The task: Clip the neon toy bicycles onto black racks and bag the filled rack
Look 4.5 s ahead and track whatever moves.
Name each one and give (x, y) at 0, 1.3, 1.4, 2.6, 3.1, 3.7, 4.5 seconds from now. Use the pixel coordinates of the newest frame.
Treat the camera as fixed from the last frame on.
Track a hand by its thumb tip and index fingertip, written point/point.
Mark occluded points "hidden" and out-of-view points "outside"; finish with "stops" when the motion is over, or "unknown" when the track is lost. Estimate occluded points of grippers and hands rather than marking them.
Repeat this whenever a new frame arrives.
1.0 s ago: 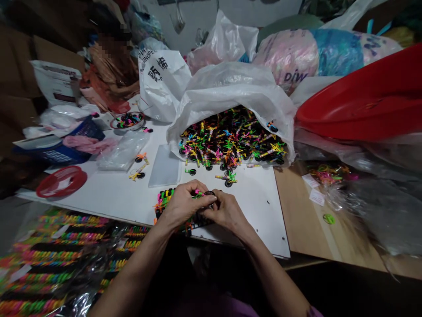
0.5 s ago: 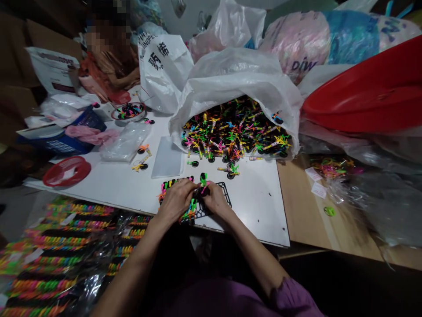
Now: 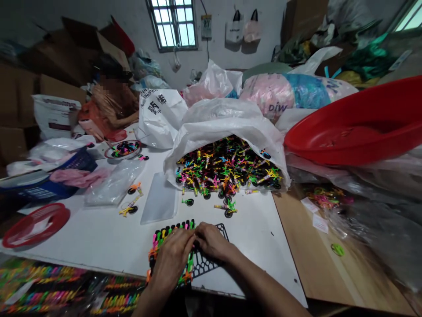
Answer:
black plastic rack with rows of toy bicycles: (190, 253) (199, 252) (200, 254) (199, 245) (199, 246) (199, 239) (199, 250)
green and yellow toy bicycle: (227, 207) (227, 207) (227, 198) (218, 233) (216, 230) (210, 249) hidden
left hand: (194, 236)/(198, 233) (198, 240)/(200, 235) (201, 243)/(203, 238) (207, 256)/(205, 246) (216, 247)/(210, 254) (208, 264)/(210, 251) (196, 272)/(205, 263)
right hand: (199, 238)/(195, 238) (207, 223)/(205, 221) (217, 210)/(216, 209) (212, 246)/(215, 244) (220, 245)/(219, 239) (212, 255)/(206, 251) (238, 208)/(240, 209)

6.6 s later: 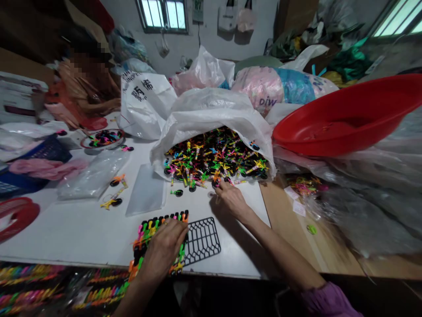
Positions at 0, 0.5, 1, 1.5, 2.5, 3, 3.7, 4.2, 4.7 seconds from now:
black plastic rack with rows of toy bicycles: (180, 244) (181, 239) (178, 236) (179, 234) (179, 239) (173, 244) (173, 246) (172, 244) (171, 242)
pink and yellow toy bicycle: (218, 182) (223, 210) (197, 228) (194, 241) hidden hidden hidden hidden hidden
green and pink toy bicycle: hidden hidden hidden hidden (205, 197) (199, 214) (195, 222) hidden hidden
left hand: (186, 229)/(188, 229) (189, 218)/(186, 218) (188, 254)/(192, 244) (195, 251)/(196, 241) (186, 257)/(192, 249) (181, 241)/(183, 232) (195, 226)/(193, 221) unknown
right hand: (218, 195)/(216, 195) (227, 214)/(229, 214) (193, 241)/(193, 238) (196, 246)/(191, 242) (215, 196)/(218, 198) (194, 225)/(190, 223) (194, 228)/(189, 226) unknown

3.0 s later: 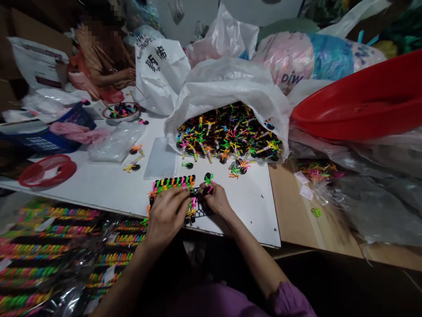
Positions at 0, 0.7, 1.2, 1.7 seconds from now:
left hand: (191, 199)/(193, 192) (204, 191)/(202, 187) unknown

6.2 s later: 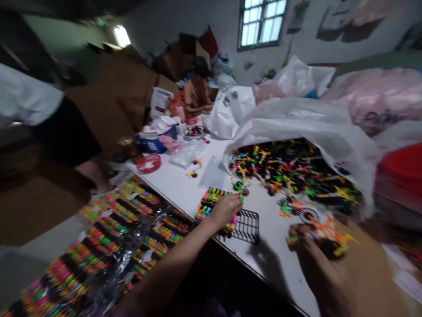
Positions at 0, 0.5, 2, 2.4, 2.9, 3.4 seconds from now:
black plastic rack with rows of toy bicycles: (229, 219) (231, 215) (230, 212) (230, 212) (233, 213) (236, 211)
orange and yellow toy bicycle: (324, 232) (259, 216) (244, 222) hidden hidden hidden
left hand: (242, 205)/(241, 208) (244, 205)/(245, 207) (243, 229)/(247, 227) (240, 226)/(246, 224) (236, 226)/(243, 223) (242, 213)/(246, 206)
right hand: (297, 229)/(288, 229) (253, 220)/(254, 220) (243, 233)/(240, 228) (239, 231)/(238, 229) (251, 187)/(249, 185) unknown

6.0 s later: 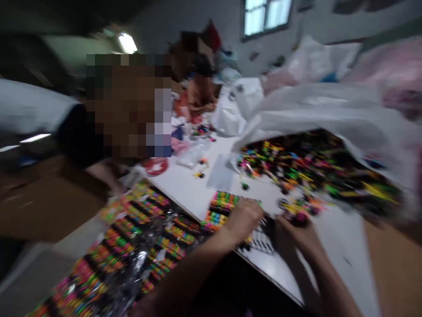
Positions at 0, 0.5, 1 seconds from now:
yellow and pink toy bicycle: (295, 212) (281, 218) (273, 229)
left hand: (260, 216)/(257, 220) (264, 215)/(265, 210) (263, 211)/(265, 211)
right hand: (268, 211)/(272, 216) (271, 219)/(269, 217) (263, 229)/(261, 227)

